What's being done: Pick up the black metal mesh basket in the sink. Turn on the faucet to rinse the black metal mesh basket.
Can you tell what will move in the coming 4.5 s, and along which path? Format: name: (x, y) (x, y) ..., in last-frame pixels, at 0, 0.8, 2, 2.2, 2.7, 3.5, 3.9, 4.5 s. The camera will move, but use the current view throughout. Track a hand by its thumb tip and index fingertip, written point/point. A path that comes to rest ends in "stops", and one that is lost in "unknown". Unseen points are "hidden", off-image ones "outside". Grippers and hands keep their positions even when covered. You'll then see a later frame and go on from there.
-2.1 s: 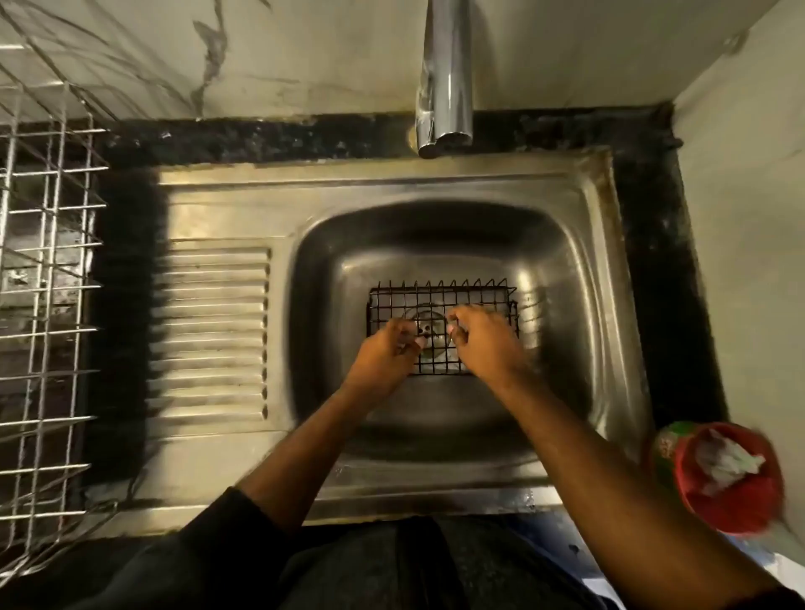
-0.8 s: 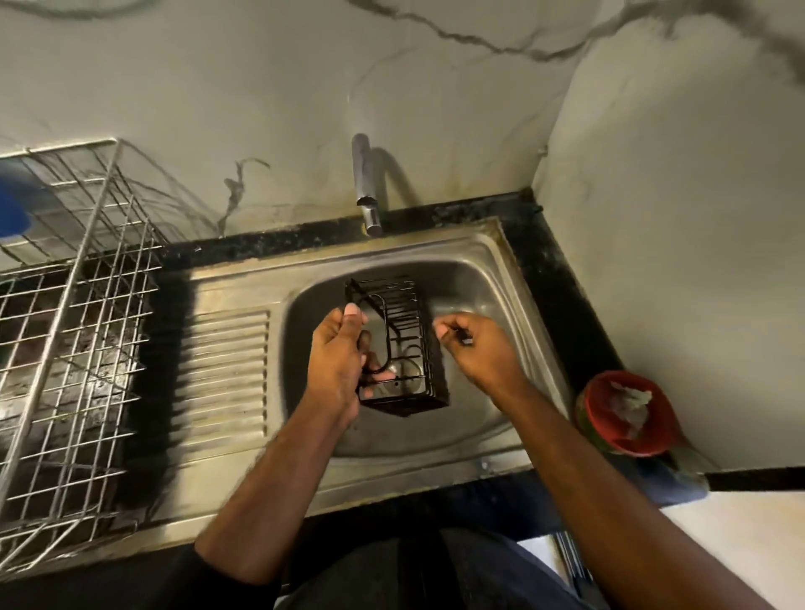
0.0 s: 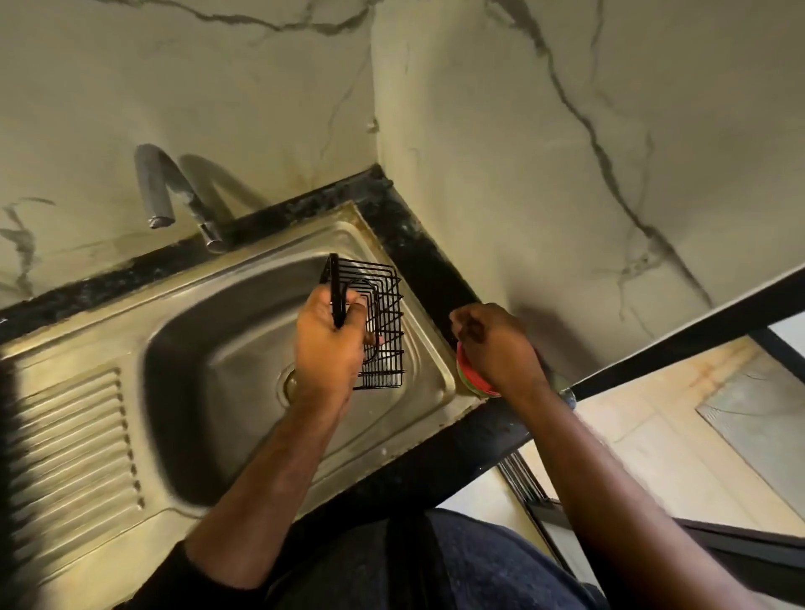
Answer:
black wire mesh basket: (367, 323) (287, 338) (185, 347) (205, 352) (231, 315) (201, 325) (202, 324) (186, 322)
left hand: (359, 296)/(358, 292) (266, 300)/(275, 306) (141, 323)/(166, 327) (149, 317)/(181, 318) (216, 279)/(227, 272) (164, 306)/(189, 303) (166, 306)/(178, 301) (116, 319)/(131, 311)
right hand: (464, 326)/(453, 317) (362, 318)/(360, 309) (200, 248)/(183, 254) (178, 239)/(159, 239) (208, 230)/(202, 245) (194, 224)/(172, 229) (201, 248)/(187, 262) (205, 231)/(185, 241)

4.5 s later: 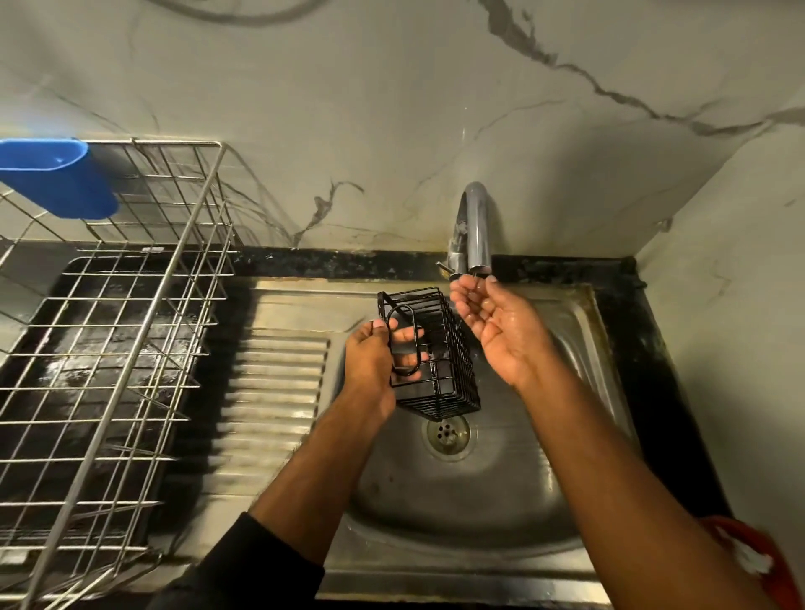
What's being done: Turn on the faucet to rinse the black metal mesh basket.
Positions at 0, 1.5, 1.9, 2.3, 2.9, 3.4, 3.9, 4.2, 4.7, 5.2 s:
black wire mesh basket: (431, 353) (472, 351) (469, 363) (495, 366) (458, 361) (420, 376) (431, 377) (452, 367) (427, 364) (406, 386)
left hand: (379, 320)/(397, 322) (505, 298)/(496, 308) (498, 272)/(491, 288) (469, 273)/(481, 295) (448, 311)/(436, 349) (398, 330)/(418, 343) (414, 326)/(434, 326) (449, 340)/(449, 323) (377, 336)/(393, 329) (350, 350)/(361, 345)
right hand: (491, 282)/(467, 281) (514, 304)/(511, 328) (496, 328)/(494, 353) (513, 328)/(509, 347) (476, 300)/(478, 319) (466, 274)/(462, 268) (488, 282)/(468, 288) (494, 278)/(469, 289) (513, 316)/(501, 310) (480, 321)/(466, 314)

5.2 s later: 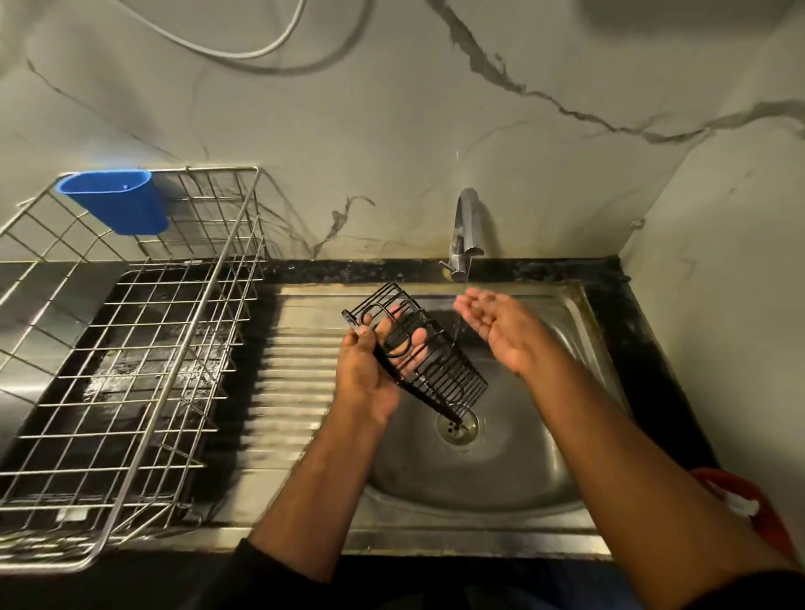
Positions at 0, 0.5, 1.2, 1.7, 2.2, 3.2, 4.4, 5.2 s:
black wire mesh basket: (416, 353) (419, 361) (443, 348) (414, 347) (429, 346) (430, 373) (465, 369) (449, 368)
left hand: (368, 324)/(377, 318) (395, 332)/(399, 327) (382, 337)/(393, 326) (345, 352)/(360, 336) (328, 342)/(374, 363) (405, 309)/(420, 337) (451, 312)/(475, 330) (429, 317)/(450, 331)
right hand: (478, 301)/(465, 296) (480, 276)/(463, 277) (497, 336)/(505, 333) (447, 327)/(471, 299) (449, 360)/(473, 320) (490, 296)/(486, 285) (512, 263)/(488, 277) (500, 290)/(492, 288)

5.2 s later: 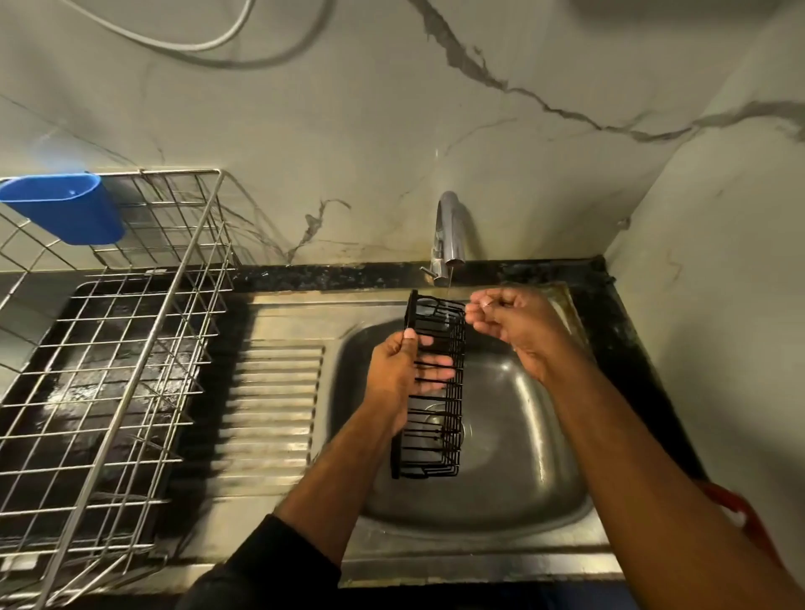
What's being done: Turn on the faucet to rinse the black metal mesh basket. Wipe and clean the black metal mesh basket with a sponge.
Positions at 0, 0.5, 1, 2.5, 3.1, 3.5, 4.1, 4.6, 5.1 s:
black wire mesh basket: (431, 385) (402, 395) (409, 402) (432, 391) (405, 395) (445, 405) (582, 444) (657, 483) (657, 477)
small pale green sponge: hidden hidden hidden hidden hidden hidden hidden (745, 540) (726, 531)
left hand: (409, 331)/(432, 345) (357, 332)/(379, 352) (343, 338)/(369, 354) (350, 338)/(372, 362) (327, 334)/(359, 355) (386, 327)/(409, 357) (594, 363)/(589, 404) (683, 400)/(678, 441) (682, 397)/(678, 434)
right hand: (483, 301)/(475, 299) (466, 275)/(455, 294) (434, 276)/(420, 288) (420, 303)/(404, 286) (462, 276)/(444, 273) (517, 336)/(509, 334) (671, 432)/(660, 427) (724, 526)/(713, 513) (721, 527)/(722, 513)

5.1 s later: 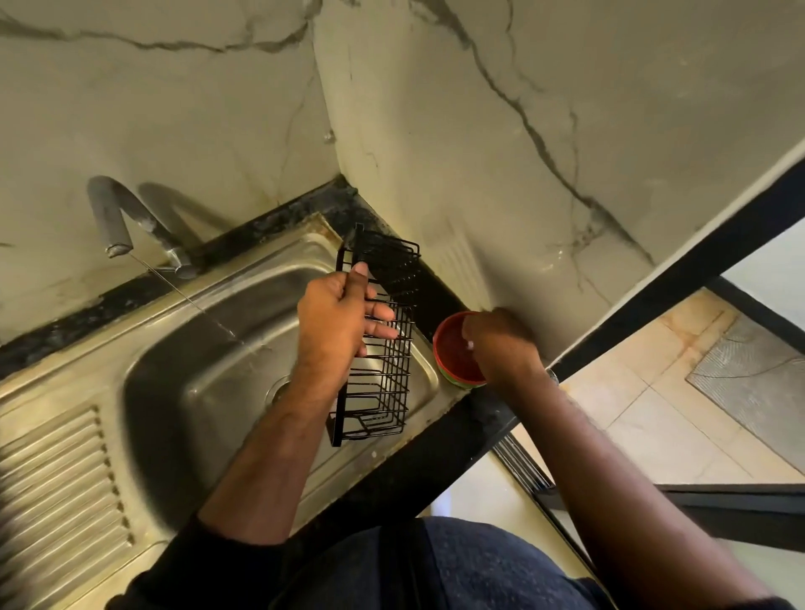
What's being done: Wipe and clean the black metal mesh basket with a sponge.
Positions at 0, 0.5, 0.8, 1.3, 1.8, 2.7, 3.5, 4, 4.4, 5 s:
black wire mesh basket: (377, 337) (377, 337) (336, 345) (215, 380) (176, 395) (164, 394) (154, 384) (148, 383) (142, 375) (127, 381)
small pale green sponge: (469, 341) (460, 319) (409, 285) (182, 278) (84, 281) (140, 292) (46, 385) (83, 344) (159, 292) (157, 307)
left hand: (362, 264)/(376, 295) (356, 268)/(378, 292) (294, 272)/(321, 297) (62, 302)/(130, 336) outside/(56, 380) outside/(32, 407) outside/(34, 407) outside/(29, 421) outside/(9, 432) outside/(4, 442)
right hand: (470, 340)/(472, 329) (466, 307)/(459, 293) (420, 276)/(409, 266) (189, 291)/(162, 255) (121, 288)/(49, 267) (168, 293)/(100, 294) (98, 373)/outside (119, 329)/(16, 331) (186, 281)/(109, 289) (186, 289)/(107, 310)

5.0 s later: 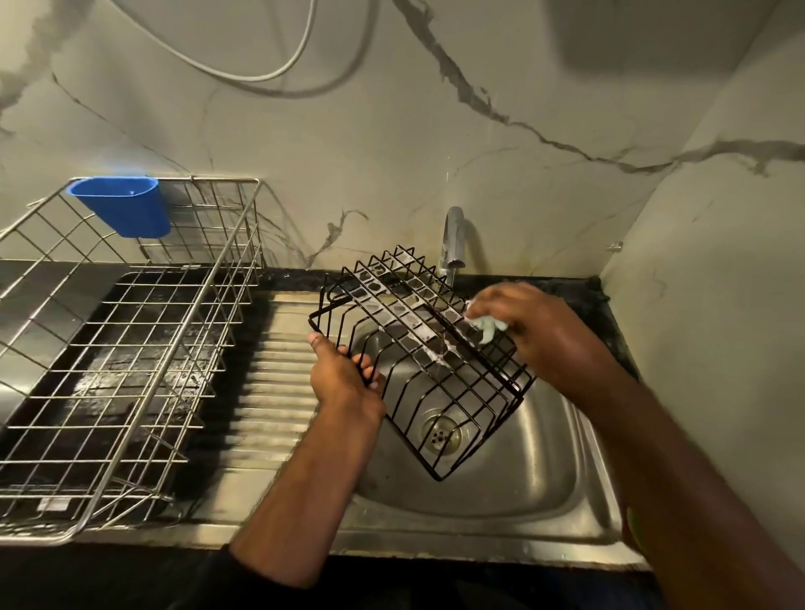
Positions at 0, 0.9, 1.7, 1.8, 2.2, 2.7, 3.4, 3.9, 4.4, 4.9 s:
black wire mesh basket: (420, 357) (399, 357) (390, 354) (391, 353) (387, 350) (397, 353) (406, 374) (425, 385) (434, 386) (404, 361)
small pale green sponge: (485, 325) (428, 372) (477, 349) (495, 334) (460, 363) (497, 323) (431, 375) (419, 328) (437, 321) (447, 428)
left hand: (319, 328)/(345, 350) (304, 340)/(333, 356) (291, 347)/(320, 356) (292, 346)/(321, 355) (294, 353)/(319, 352) (303, 357)/(325, 360) (323, 316)/(356, 337) (370, 302)/(402, 331) (405, 301)/(424, 337) (382, 299)/(401, 321)
right hand: (509, 323)/(459, 309) (453, 380)/(406, 381) (496, 355)/(451, 331) (511, 342)/(472, 315) (467, 374)/(433, 337) (491, 334)/(485, 306) (434, 367)/(399, 362) (432, 330)/(400, 309) (453, 346)/(417, 329) (456, 425)/(423, 427)

